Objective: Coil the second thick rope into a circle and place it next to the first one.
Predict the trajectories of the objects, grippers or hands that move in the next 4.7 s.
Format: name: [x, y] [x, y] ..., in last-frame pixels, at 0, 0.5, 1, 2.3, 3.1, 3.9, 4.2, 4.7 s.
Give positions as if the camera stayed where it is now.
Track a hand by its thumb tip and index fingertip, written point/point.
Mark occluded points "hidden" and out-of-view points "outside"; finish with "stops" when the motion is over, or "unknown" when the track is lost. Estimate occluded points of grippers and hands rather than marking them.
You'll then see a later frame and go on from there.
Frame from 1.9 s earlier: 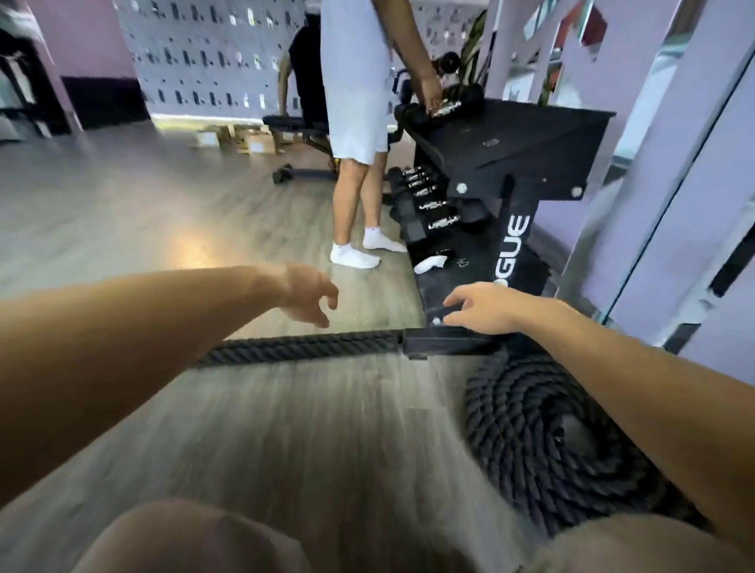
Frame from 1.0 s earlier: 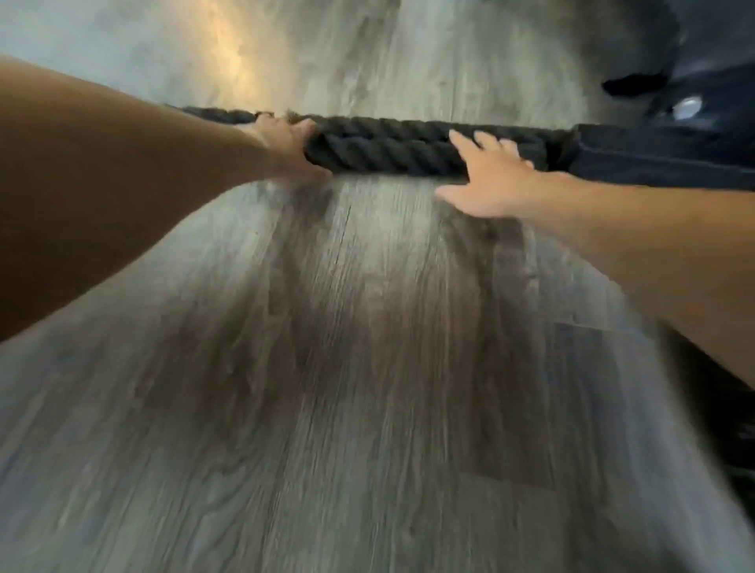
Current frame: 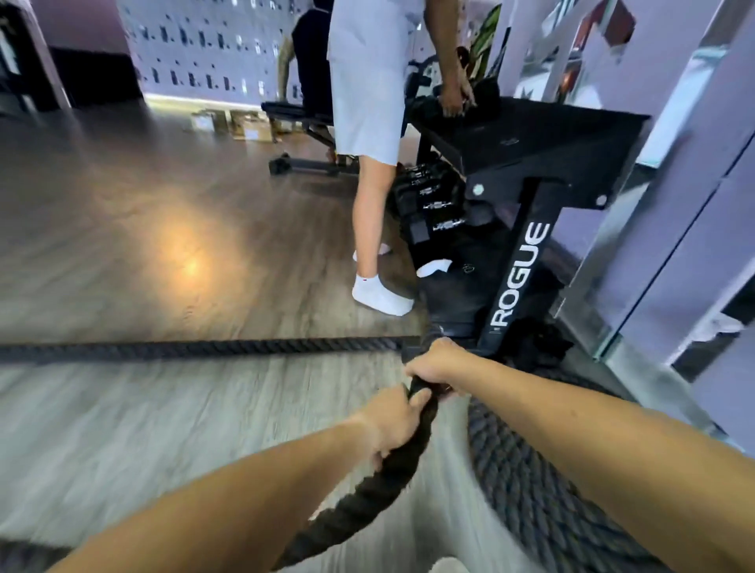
thick black battle rope: [372, 496] [383, 540] [356, 555] [352, 506] [341, 537] [356, 539] [357, 537] [368, 533]
left hand: [428, 391]/[412, 403] [345, 414]/[340, 386] [336, 467]/[323, 465] [351, 518]/[324, 519] [330, 464]/[329, 440] [364, 465]/[366, 433] [364, 464]/[364, 434] [346, 477]/[321, 461]
right hand: [404, 373]/[429, 364] [406, 442]/[378, 402] [364, 490]/[381, 459] [368, 499]/[405, 486] [354, 501]/[393, 482] [365, 477]/[392, 444] [370, 513]/[423, 482] [384, 485]/[421, 451]

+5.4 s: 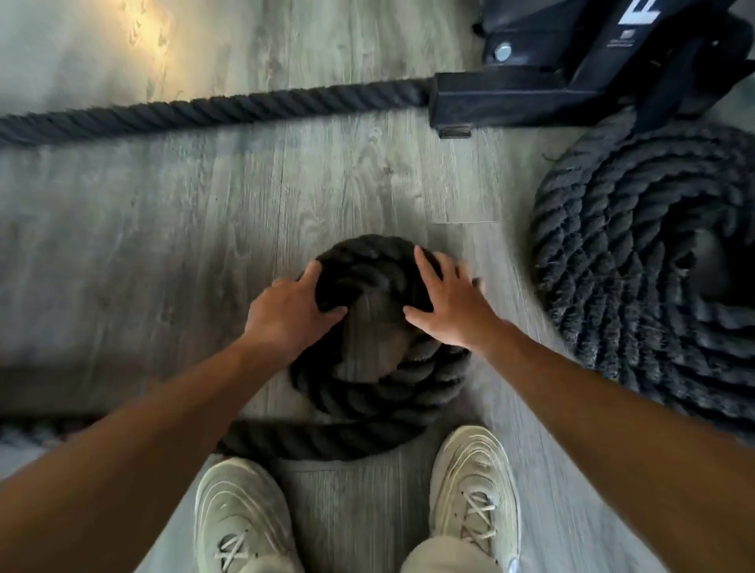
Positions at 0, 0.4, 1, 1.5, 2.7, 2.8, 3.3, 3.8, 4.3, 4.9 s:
thick black battle rope: [377, 352] [381, 353] [367, 348] [370, 354] [355, 351] [352, 346] [350, 345] [344, 341] [361, 344] [349, 339]
left hand: [348, 306]/[317, 264] [347, 316]/[300, 274] [326, 306]/[279, 266] [332, 320]/[270, 305] [319, 290]/[296, 238] [311, 292]/[280, 247] [306, 314]/[233, 287] [293, 299]/[249, 269] [301, 297]/[250, 264] [294, 325]/[245, 291]
right hand: [401, 303]/[416, 245] [398, 348]/[462, 300] [401, 304]/[413, 245] [409, 350]/[474, 315] [412, 338]/[455, 303] [411, 320]/[445, 281] [406, 312]/[435, 272] [407, 307]/[419, 270] [403, 324]/[425, 288] [394, 302]/[394, 259]

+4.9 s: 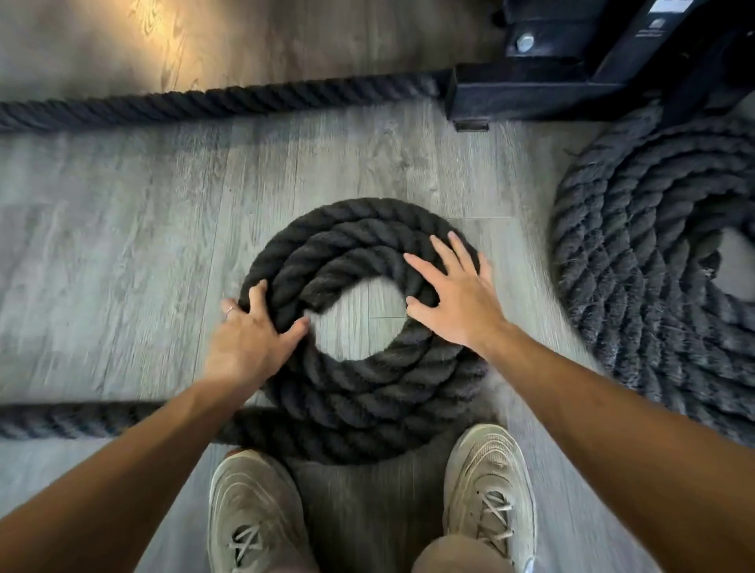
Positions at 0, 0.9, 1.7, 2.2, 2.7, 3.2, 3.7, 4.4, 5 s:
thick black battle rope: [363, 333] [352, 323] [361, 314] [360, 310] [365, 308] [348, 312] [350, 314] [343, 309] [334, 304]
left hand: [309, 319]/[259, 283] [312, 329]/[253, 286] [302, 280]/[267, 246] [307, 319]/[261, 304] [305, 281]/[273, 242] [284, 307]/[246, 303] [264, 270]/[241, 246] [242, 271]/[212, 254] [241, 330]/[202, 334]
right hand: [409, 297]/[410, 253] [408, 306]/[395, 296] [374, 350]/[387, 327] [410, 302]/[409, 279] [390, 342]/[397, 316] [398, 312]/[398, 287] [382, 341]/[397, 303] [401, 359]/[437, 320] [434, 272]/[470, 239]

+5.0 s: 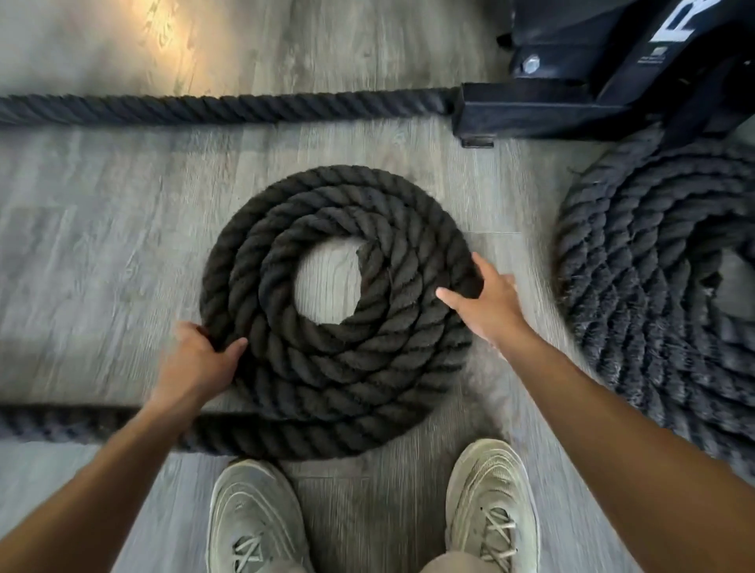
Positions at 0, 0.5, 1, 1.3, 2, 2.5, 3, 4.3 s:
left hand: [246, 338]/[207, 341] [234, 271]/[214, 250] [251, 342]/[213, 322] [229, 275]/[209, 252] [220, 323]/[181, 308] [211, 303]/[178, 278] [235, 305]/[199, 284] [221, 288]/[194, 268]
right hand: [440, 285]/[475, 253] [439, 349]/[481, 321] [461, 276]/[482, 265] [455, 340]/[492, 317] [453, 302]/[476, 296] [447, 311]/[477, 300] [463, 318]/[496, 310] [460, 330]/[498, 319]

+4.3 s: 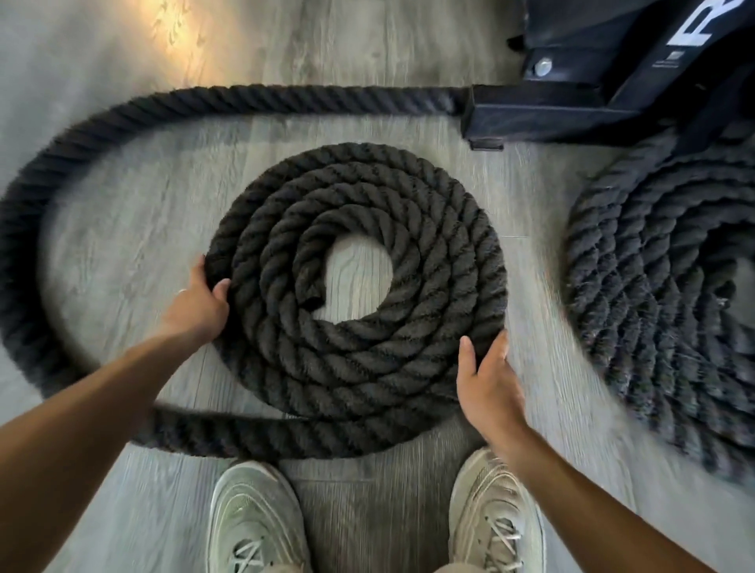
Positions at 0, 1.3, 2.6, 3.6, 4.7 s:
thick black battle rope: [352, 305] [324, 294] [341, 291] [381, 263] [383, 268]
left hand: [226, 286]/[198, 265] [252, 362]/[213, 312] [231, 303]/[186, 287] [300, 312]/[239, 300] [420, 300]/[393, 290]
right hand: [467, 335]/[505, 324] [470, 252]/[484, 247] [470, 330]/[513, 302] [511, 285]/[537, 253] [595, 335]/[633, 302]

